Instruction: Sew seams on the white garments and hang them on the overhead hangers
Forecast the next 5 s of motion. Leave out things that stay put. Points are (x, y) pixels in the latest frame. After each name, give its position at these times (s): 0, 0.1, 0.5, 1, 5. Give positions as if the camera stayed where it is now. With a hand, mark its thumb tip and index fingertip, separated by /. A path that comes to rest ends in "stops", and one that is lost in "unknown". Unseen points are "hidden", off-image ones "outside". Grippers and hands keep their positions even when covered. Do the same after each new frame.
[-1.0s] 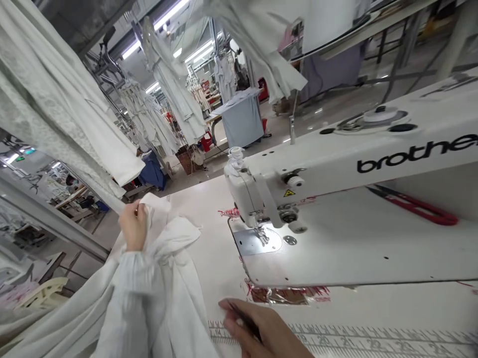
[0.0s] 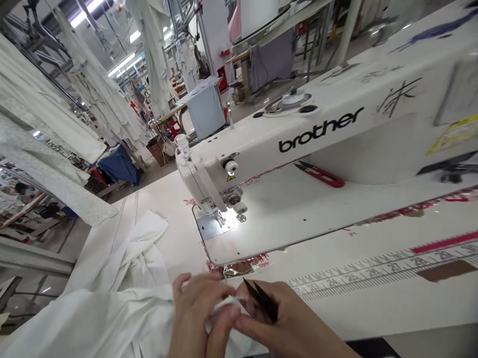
white garment: (127, 313) (135, 303) (134, 297) (130, 304) (149, 249)
black thread snips: (262, 300) (274, 296) (254, 292) (249, 292) (250, 241)
left hand: (227, 305)/(229, 286) (233, 292)/(238, 302) (218, 286)/(220, 284) (217, 296)/(217, 290) (189, 245)/(202, 230)
right hand: (224, 311)/(242, 315) (241, 297)/(255, 324) (238, 294)/(227, 278) (228, 287)/(227, 297) (264, 224)/(255, 234)

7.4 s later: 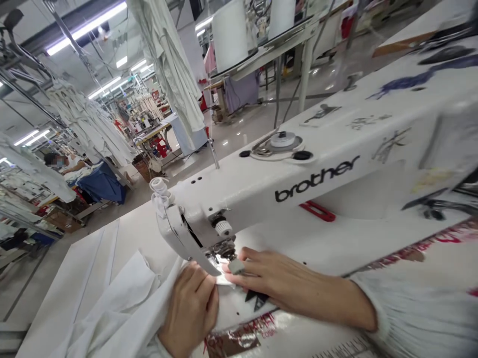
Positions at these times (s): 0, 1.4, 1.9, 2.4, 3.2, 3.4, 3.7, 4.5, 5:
white garment: (123, 313) (126, 319) (126, 318) (128, 312) (131, 313) (130, 319) (129, 317) (124, 326) (124, 324)
black thread snips: (258, 298) (244, 298) (240, 297) (238, 297) (238, 297) (237, 298) (237, 297) (249, 307) (249, 307)
left hand: (212, 288)/(221, 284) (213, 285)/(220, 285) (209, 284)/(220, 280) (206, 279)/(217, 279) (209, 280)/(217, 279) (208, 279)/(217, 277) (206, 279)/(216, 276) (219, 289)/(223, 283) (218, 288)/(224, 282)
right hand: (260, 277)/(230, 283) (243, 275)/(233, 281) (244, 275)/(232, 276) (250, 279)/(232, 274) (252, 282)/(230, 274) (249, 281)/(229, 274) (250, 283)/(232, 278) (251, 282)/(240, 293) (251, 283)/(235, 291)

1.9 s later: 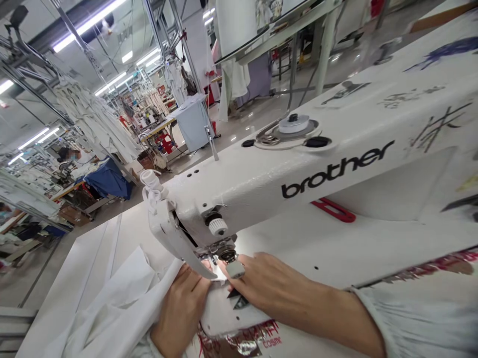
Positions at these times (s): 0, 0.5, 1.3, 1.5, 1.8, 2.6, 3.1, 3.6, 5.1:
white garment: (119, 313) (123, 307) (125, 308) (124, 314) (123, 312) (116, 321) (118, 320) (119, 318) outside
black thread snips: (239, 297) (237, 297) (237, 298) (236, 298) (236, 297) (248, 309) (248, 309) (244, 306) (247, 311)
left hand: (206, 282)/(218, 279) (204, 277)/(216, 277) (206, 278)/(215, 278) (205, 278)/(216, 276) (204, 277)/(214, 274) (216, 289)/(221, 282) (215, 288)/(223, 281) (212, 283)/(218, 286) (180, 250)/(182, 245)
right hand: (244, 275)/(231, 275) (251, 280)/(232, 273) (253, 282)/(230, 273) (250, 282)/(229, 273) (251, 284)/(232, 277) (251, 283)/(239, 293) (251, 284)/(234, 291) (248, 282)/(232, 287) (248, 284)/(229, 290)

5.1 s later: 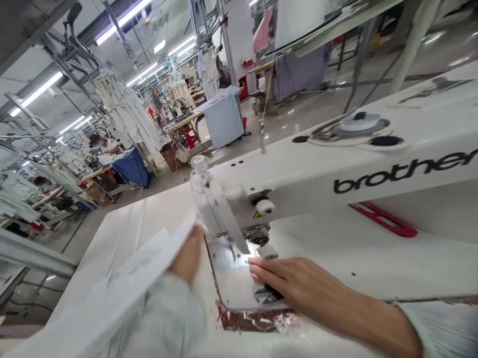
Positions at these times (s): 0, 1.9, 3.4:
white garment: (112, 298) outside (79, 346)
black thread snips: (270, 292) hidden outside
left hand: (204, 233)/(206, 230) (98, 289)/(100, 282) (202, 357)/(205, 356)

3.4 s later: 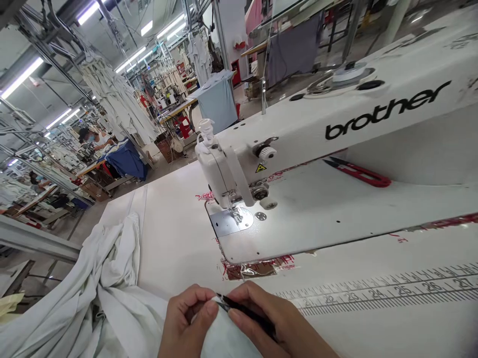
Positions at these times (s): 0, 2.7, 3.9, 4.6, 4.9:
white garment: (105, 303) (140, 273) (143, 234) (139, 237) (139, 237)
black thread snips: (248, 314) (357, 310) (270, 249) (271, 241) (270, 243)
left hand: (216, 301)/(217, 304) (303, 318)/(298, 301) (233, 220)/(235, 226) (233, 217)/(234, 220) (234, 219)/(236, 223)
right hand: (231, 306)/(228, 313) (329, 317)/(320, 316) (287, 234)/(255, 232) (296, 229)/(257, 223) (294, 231)/(256, 221)

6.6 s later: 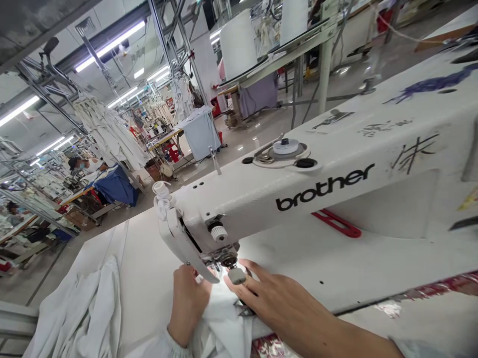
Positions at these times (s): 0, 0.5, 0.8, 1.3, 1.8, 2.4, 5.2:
white garment: (90, 320) (93, 323) (93, 321) (91, 323) (91, 324) (98, 311) outside
black thread snips: (246, 308) (269, 338) (260, 331) (248, 315) (245, 307) (244, 307) hidden
left hand: (210, 271)/(215, 277) (196, 327)/(226, 303) (210, 311)/(227, 295) (207, 299)/(220, 289) (209, 288)/(220, 284) (205, 291)/(220, 280) unknown
right hand: (271, 297)/(228, 277) (282, 319)/(242, 308) (284, 317)/(236, 298) (262, 296)/(235, 290) (263, 291)/(232, 284) (251, 290)/(238, 292) unknown

